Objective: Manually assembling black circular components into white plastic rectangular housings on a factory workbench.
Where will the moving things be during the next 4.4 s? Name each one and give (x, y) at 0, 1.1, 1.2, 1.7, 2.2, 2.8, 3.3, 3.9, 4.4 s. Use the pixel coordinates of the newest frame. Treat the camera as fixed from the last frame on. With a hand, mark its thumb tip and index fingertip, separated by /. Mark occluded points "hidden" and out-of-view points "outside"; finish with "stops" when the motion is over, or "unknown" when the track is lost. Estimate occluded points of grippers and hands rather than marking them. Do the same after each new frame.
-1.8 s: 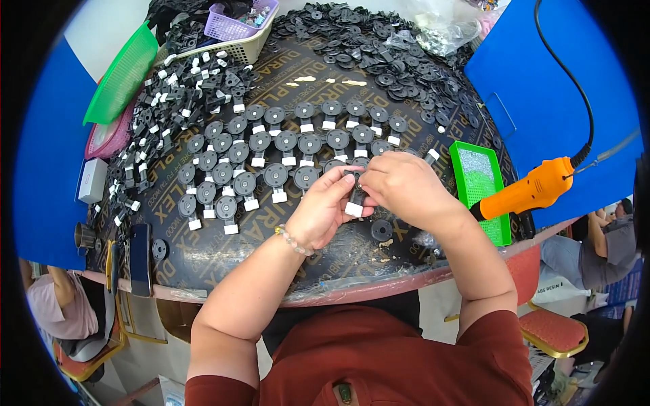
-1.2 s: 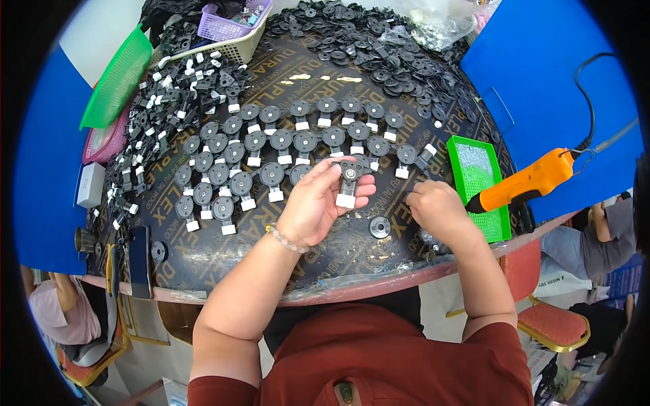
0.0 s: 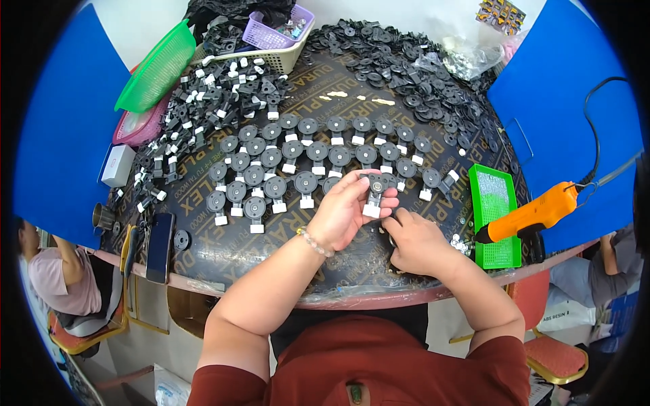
black housing with white tab: (374, 193) (383, 200) (382, 201) (422, 160) (440, 158) stops
black round disc: (393, 239) (385, 186) (384, 187) (431, 152) (444, 152) stops
black housing with white tab: (447, 183) (447, 183) (447, 183) hidden hidden (422, 203) (378, 199) (384, 203) (383, 196)
left hand: (365, 179)/(381, 173) (371, 185)/(382, 174) (371, 186)/(381, 175) (372, 195)/(374, 169) (373, 193)/(376, 168) (397, 227)/(405, 188) (388, 213)/(377, 180) (389, 216)/(383, 187) (385, 204)/(383, 185)
right hand: (399, 249)/(392, 230) (386, 203)/(388, 174) (387, 205)/(386, 172) (425, 166)/(430, 141) (445, 162)/(449, 145) (422, 216)/(433, 187) (437, 245)/(440, 241) (400, 198)/(400, 200) (460, 141)/(456, 135)

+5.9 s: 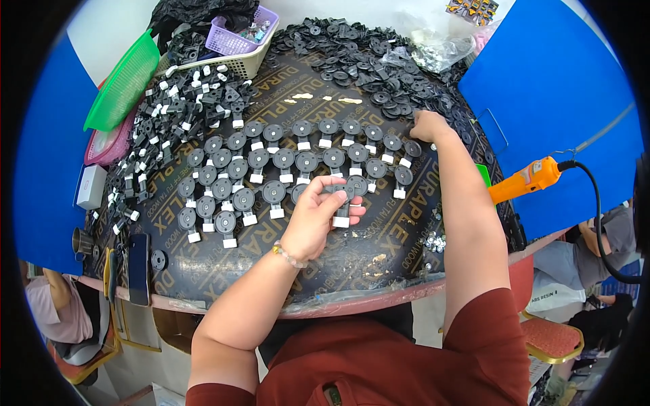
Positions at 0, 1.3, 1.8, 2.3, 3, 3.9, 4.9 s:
black housing with white tab: (343, 200) (350, 208) (350, 210) (426, 179) (415, 177) stops
black round disc: hidden (355, 194) (352, 198) (429, 172) (416, 169) stops
black housing with white tab: hidden hidden hidden hidden hidden (255, 152) (340, 206)
left hand: (341, 193)/(345, 183) (339, 190)/(353, 178) (340, 194)/(352, 181) (336, 187)/(342, 167) (187, 174)/(182, 154) (220, 144)/(262, 129) (335, 190)/(348, 181)
right hand: (414, 133)/(418, 124) (359, 213)/(353, 175) (360, 215)/(352, 182) (431, 179)/(435, 158) (406, 198)/(410, 152) (429, 241)/(425, 238) (424, 240)/(422, 238)

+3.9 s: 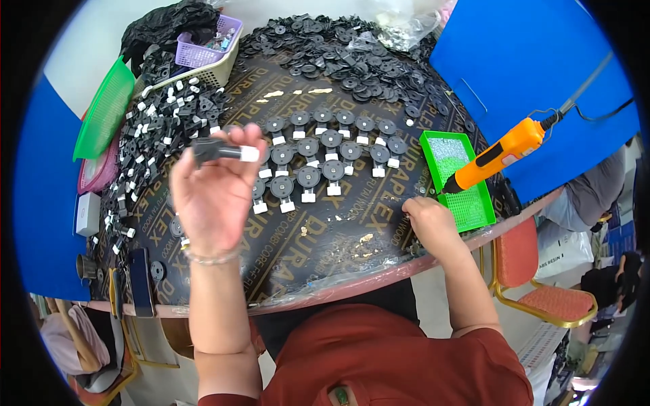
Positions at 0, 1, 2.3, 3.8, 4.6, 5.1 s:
black housing with white tab: (220, 151) (315, 192) (318, 191) (320, 182) (328, 194) (333, 197)
black round disc: hidden hidden hidden (324, 163) (331, 180) (333, 183)
left hand: (188, 150)/(224, 130) (308, 177)/(321, 167) (321, 185)/(321, 172) (307, 174)/(313, 159) (316, 181)/(319, 165) (319, 185)/(324, 169)
right hand: (416, 216)/(411, 214) (410, 216)/(408, 214) (365, 95)/(362, 84) (336, 177)/(337, 171) (333, 199)/(328, 165) (336, 202)/(329, 168)

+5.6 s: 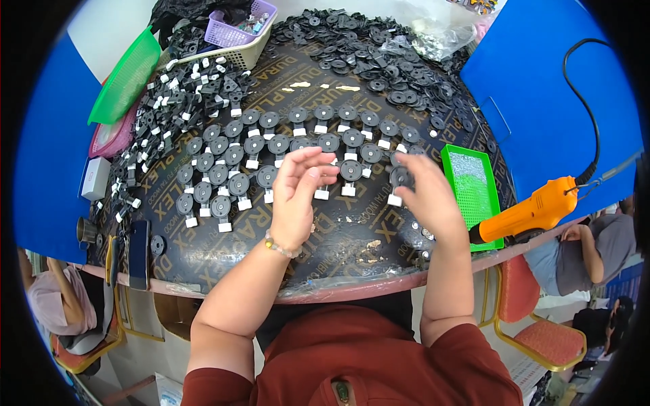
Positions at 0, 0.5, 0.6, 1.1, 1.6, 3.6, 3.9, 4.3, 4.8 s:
black housing with white tab: (397, 188) (380, 191) stops
black round disc: (401, 178) (383, 182) stops
black housing with white tab: hidden hidden hidden hidden (233, 152) (331, 192) (322, 179) (315, 175) (328, 183)
left hand: (318, 169)/(322, 150) (264, 213)/(268, 198) (198, 181)/(198, 168) (168, 149)/(174, 138) (208, 158)/(206, 108) (320, 178)/(337, 166) (311, 172)/(322, 157) (302, 168)/(308, 153) (315, 173)/(328, 160)
right hand: (399, 190)/(398, 159) (386, 195)/(388, 166) (393, 204)/(395, 174) (410, 227)/(401, 213) (422, 231)/(419, 228) (402, 99)/(401, 99) (400, 100)/(404, 96) (350, 198)/(373, 184) (379, 259)/(377, 229)

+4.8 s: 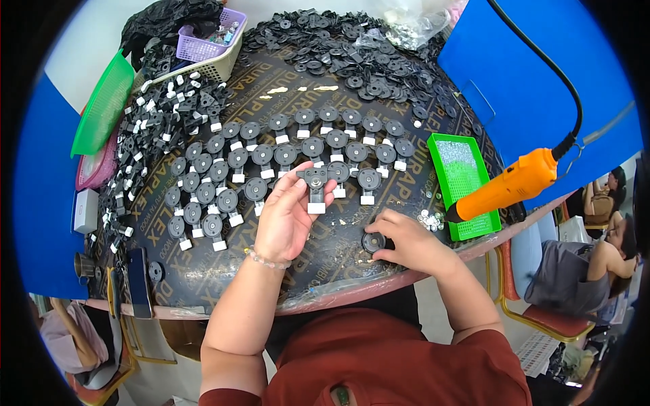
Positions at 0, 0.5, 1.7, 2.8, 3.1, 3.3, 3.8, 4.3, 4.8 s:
black housing with white tab: (316, 188) (334, 211) (392, 184) stops
black round disc: (374, 242) (339, 196) (396, 175) stops
black housing with white tab: hidden hidden hidden (191, 171) (316, 184) (326, 205) (345, 217) (338, 211) (339, 202)
left hand: (302, 180)/(312, 165) (322, 194)/(330, 179) (329, 210)/(332, 182) (204, 182)/(191, 147) (333, 196)/(326, 163) (337, 209)/(340, 184) (351, 223)/(356, 194) (343, 206)/(348, 190) (322, 194)/(336, 179)
right hand: (377, 257)/(371, 228) (333, 214)/(344, 180) (386, 184)/(401, 160) (421, 238)/(422, 238) (430, 250)/(430, 252) (428, 252)/(432, 253) (391, 228)/(390, 220) (386, 167)/(388, 160) (376, 94)/(370, 93)

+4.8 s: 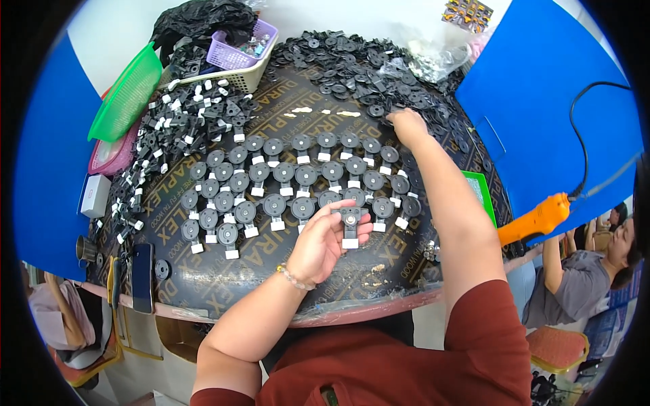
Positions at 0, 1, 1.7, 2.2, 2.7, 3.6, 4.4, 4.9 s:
black housing with white tab: (350, 223) (351, 220) (343, 237) (210, 270) (215, 252) stops
black round disc: (391, 119) (355, 206) (347, 227) (207, 263) (206, 249) stops
black housing with white tab: hidden hidden hidden hidden (131, 216) (232, 185) (350, 222) (347, 223)
left hand: (339, 215)/(353, 202) (334, 205)/(348, 192) (341, 225)/(346, 207) (211, 261)/(190, 250) (135, 211)/(118, 209) (204, 182)/(226, 151) (340, 216)/(349, 201) (339, 213)/(348, 203)
right hand: (396, 122)/(390, 120) (354, 223)/(357, 195) (351, 248)/(363, 200) (369, 218)/(372, 188) (376, 212)/(378, 186) (426, 258)/(428, 255) (391, 228)/(392, 226) (406, 172)/(405, 160)

